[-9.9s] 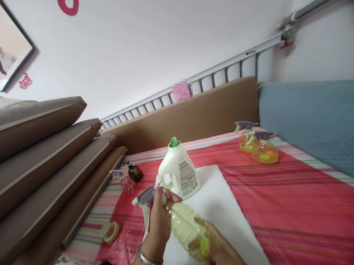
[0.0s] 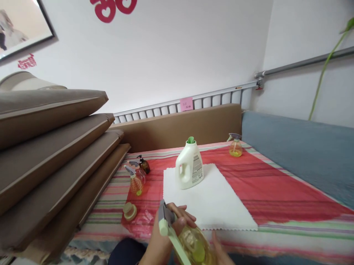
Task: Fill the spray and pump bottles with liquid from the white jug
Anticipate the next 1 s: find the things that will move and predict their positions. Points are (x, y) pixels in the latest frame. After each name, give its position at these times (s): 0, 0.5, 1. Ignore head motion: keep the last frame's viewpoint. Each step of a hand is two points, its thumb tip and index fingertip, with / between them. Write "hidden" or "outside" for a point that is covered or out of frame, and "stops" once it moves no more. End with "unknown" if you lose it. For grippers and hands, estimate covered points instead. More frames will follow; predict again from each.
smooth yellow spray bottle: (195, 247) (191, 249) (194, 254)
gray and green spray head with tube: (166, 216) (158, 218) (163, 220)
left hand: (185, 216)/(183, 221) (177, 217)/(176, 224) (186, 218)/(186, 226)
right hand: (196, 224)/(181, 226) (206, 249)/(189, 220) (203, 231)/(181, 232)

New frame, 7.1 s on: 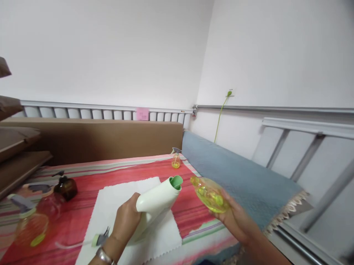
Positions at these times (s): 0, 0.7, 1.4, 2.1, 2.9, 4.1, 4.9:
smooth yellow spray bottle: (211, 195) (205, 183) (206, 178) (207, 172) (194, 171) (188, 182) (176, 179)
white jug with green spout: (152, 207) (158, 206) (158, 207) (157, 206) (159, 207) (142, 207) (135, 170)
left hand: (137, 207)/(141, 203) (140, 206)/(146, 203) (141, 205)/(146, 202) (141, 205)/(146, 202) (141, 205)/(146, 202) (128, 205)/(129, 205) (121, 174)/(120, 171)
right hand: (220, 188)/(209, 185) (209, 175)/(206, 171) (205, 170)/(207, 164) (206, 166)/(207, 158) (192, 179)/(189, 156) (195, 175)/(187, 171) (184, 175)/(177, 173)

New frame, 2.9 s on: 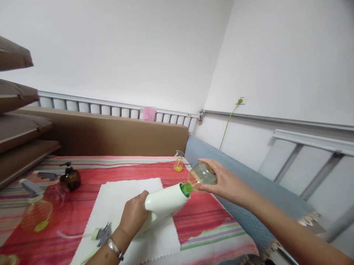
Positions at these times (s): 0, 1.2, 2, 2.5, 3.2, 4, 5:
smooth yellow spray bottle: (202, 176) (193, 186) (179, 182) (164, 196) (149, 210) (145, 214) (144, 215)
gray and green spray head with tube: (103, 233) (103, 233) (103, 233) (103, 233) (61, 197) (93, 199) (121, 199)
white jug with green spout: (161, 208) (145, 206) (138, 170) (137, 172) stops
left hand: (144, 204)/(148, 202) (130, 203)/(131, 202) (124, 171)/(124, 168) (103, 212)/(107, 202) (79, 195)/(80, 189) (112, 196)/(109, 188) (131, 200)/(127, 196)
right hand: (199, 184)/(197, 160) (201, 180)/(192, 176) (187, 179)/(181, 176) (171, 189)/(163, 187) (158, 200)/(151, 198) (155, 202)/(147, 201) (153, 205)/(146, 206)

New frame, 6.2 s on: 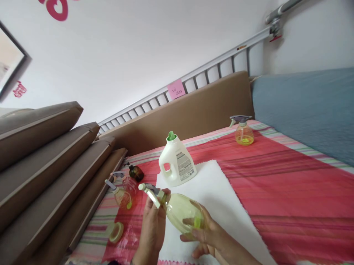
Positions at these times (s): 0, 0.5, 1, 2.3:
smooth yellow spray bottle: (184, 213) (186, 211) (190, 219) (183, 219)
right hand: (192, 226)/(192, 202) (187, 231)/(195, 198) (202, 201)/(185, 218) (193, 214)/(188, 207)

